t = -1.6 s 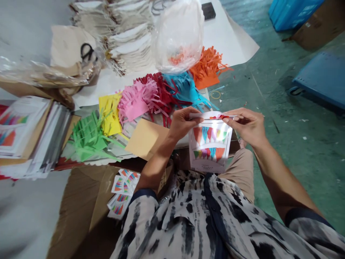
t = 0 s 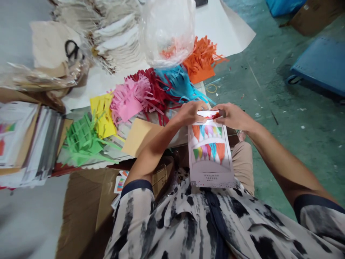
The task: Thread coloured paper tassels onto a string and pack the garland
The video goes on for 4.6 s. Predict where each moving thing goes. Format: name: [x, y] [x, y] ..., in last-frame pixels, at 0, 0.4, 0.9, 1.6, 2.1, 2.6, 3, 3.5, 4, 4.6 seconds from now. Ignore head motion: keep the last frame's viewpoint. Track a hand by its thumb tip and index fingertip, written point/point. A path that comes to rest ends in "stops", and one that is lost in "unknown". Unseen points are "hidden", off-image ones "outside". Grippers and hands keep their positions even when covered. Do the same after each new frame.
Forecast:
white printed tassel garland packet: [210, 149] [212, 152] [216, 160] [213, 157] [218, 156] [217, 159] [215, 162] [215, 169] [217, 174] [222, 184]
left hand: [204, 120]/[205, 113] [200, 118]/[199, 124] [200, 136]/[203, 133] [198, 136]/[202, 130] [197, 141]/[196, 127] [188, 151]/[175, 146] [184, 150]/[175, 149] [190, 155]/[183, 150] [195, 144]/[194, 138] [220, 159]/[221, 154]
right hand: [214, 121]/[210, 116] [215, 119]/[207, 120] [222, 133]/[211, 128] [220, 137]/[220, 123] [235, 130]/[223, 128] unknown

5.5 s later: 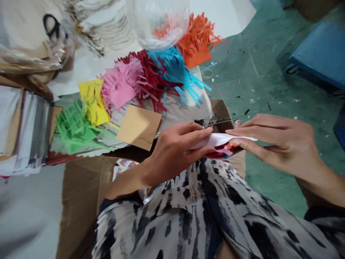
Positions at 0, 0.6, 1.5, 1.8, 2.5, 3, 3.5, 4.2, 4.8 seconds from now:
white printed tassel garland packet: [217, 146] [231, 138] [234, 118] [231, 121] [227, 122] [218, 99] [210, 96] [216, 63] [216, 75]
left hand: [214, 150]/[218, 134] [227, 141]/[229, 119] [210, 121]/[221, 105] [211, 105]/[221, 98] [213, 115]/[215, 111] [196, 78]/[207, 62] [197, 58]/[222, 42] [205, 54]/outside [205, 59]/[228, 36]
right hand: [236, 143]/[227, 135] [261, 128]/[257, 120] [253, 105]/[255, 102] [241, 105]/[243, 105] [240, 111]/[237, 106] [230, 108]/[231, 75] [220, 93]/[231, 43] [239, 51]/outside [268, 14]/[265, 19]

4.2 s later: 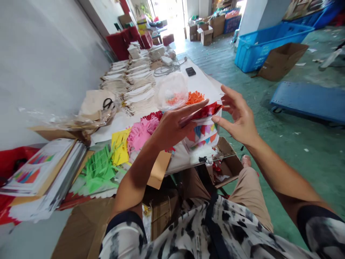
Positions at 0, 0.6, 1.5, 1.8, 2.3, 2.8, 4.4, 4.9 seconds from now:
white printed tassel garland packet: [204, 126] [205, 130] [208, 134] [206, 134] [206, 136] [203, 140] [200, 143] [200, 142]
left hand: [197, 123]/[208, 104] [198, 124]/[208, 115] [211, 125]/[207, 122] [205, 125]/[204, 122] [200, 127]/[199, 118] [187, 121]/[193, 117] [191, 125]/[191, 121] [187, 133]/[188, 132]
right hand: [214, 121]/[220, 91] [222, 109]/[224, 107] [221, 115]/[223, 115] [220, 120]/[219, 119] [217, 126]/[209, 117] [222, 132]/[215, 119] [219, 137]/[211, 125] [219, 133]/[211, 124]

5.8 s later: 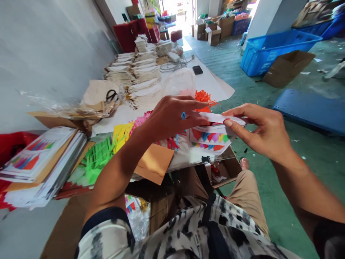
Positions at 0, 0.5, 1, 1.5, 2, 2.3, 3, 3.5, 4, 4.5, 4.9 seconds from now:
white printed tassel garland packet: [210, 135] [207, 133] [207, 135] [203, 129] [200, 125] [199, 122] [201, 121] [199, 125] [202, 123] stops
left hand: [204, 121]/[211, 114] [201, 115]/[205, 117] [196, 108]/[202, 106] [203, 101]/[206, 102] [201, 102]/[201, 108] [196, 103]/[200, 103] [196, 114]/[198, 97] [191, 119]/[197, 107] [200, 117]/[206, 106] [206, 118]/[198, 120] [209, 116]/[213, 108]
right hand: [226, 124]/[222, 119] [211, 120]/[206, 113] [215, 109]/[210, 104] [217, 105]/[210, 105] [211, 103]/[211, 103] [215, 100]/[209, 98] [212, 103]/[209, 98] [213, 110]/[205, 108] [215, 109]/[205, 105] [212, 108]/[203, 106] [213, 107]/[203, 103]

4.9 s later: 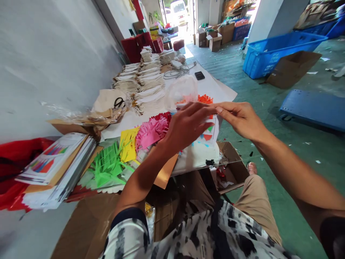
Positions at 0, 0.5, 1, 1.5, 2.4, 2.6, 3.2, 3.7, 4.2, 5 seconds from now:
white printed tassel garland packet: [205, 128] [205, 125] [205, 124] [206, 127] [198, 126] [197, 126] stops
left hand: [210, 120]/[213, 112] [209, 116]/[206, 120] [211, 117]/[210, 117] [206, 122]/[199, 119] [181, 113]/[183, 108] [182, 116]/[184, 111] [177, 116]/[180, 114] [188, 115]/[189, 110] [185, 112]/[187, 107] [192, 122]/[193, 115]
right hand: [213, 111]/[204, 108] [218, 108]/[206, 105] [215, 117]/[205, 109] [218, 115]/[205, 112] [219, 116]/[205, 113] [219, 113]/[205, 111] [219, 112]/[205, 110] [214, 109]/[199, 108] [215, 108]/[200, 106] [207, 122]/[197, 111]

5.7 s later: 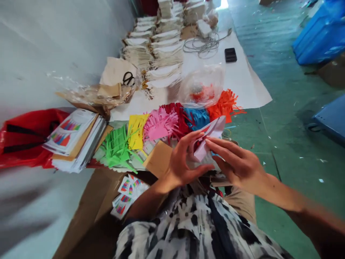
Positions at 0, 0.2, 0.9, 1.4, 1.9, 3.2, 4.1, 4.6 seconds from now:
white printed tassel garland packet: [208, 140] [195, 139] [163, 149] [170, 151] [169, 146] [159, 144] [163, 146] [167, 140]
left hand: [211, 167]/[198, 131] [191, 161]/[180, 143] [148, 149]/[152, 141] [162, 153]/[163, 144] [157, 148]/[162, 142] [149, 151]/[153, 144] [157, 152]/[159, 149] [157, 146]/[160, 145]
right hand: [217, 157]/[208, 141] [211, 144]/[194, 138] [178, 147]/[178, 142] [180, 148]/[180, 146] [185, 145]/[179, 143] [174, 148]/[169, 142] [162, 160]/[165, 149] [179, 143]/[178, 142]

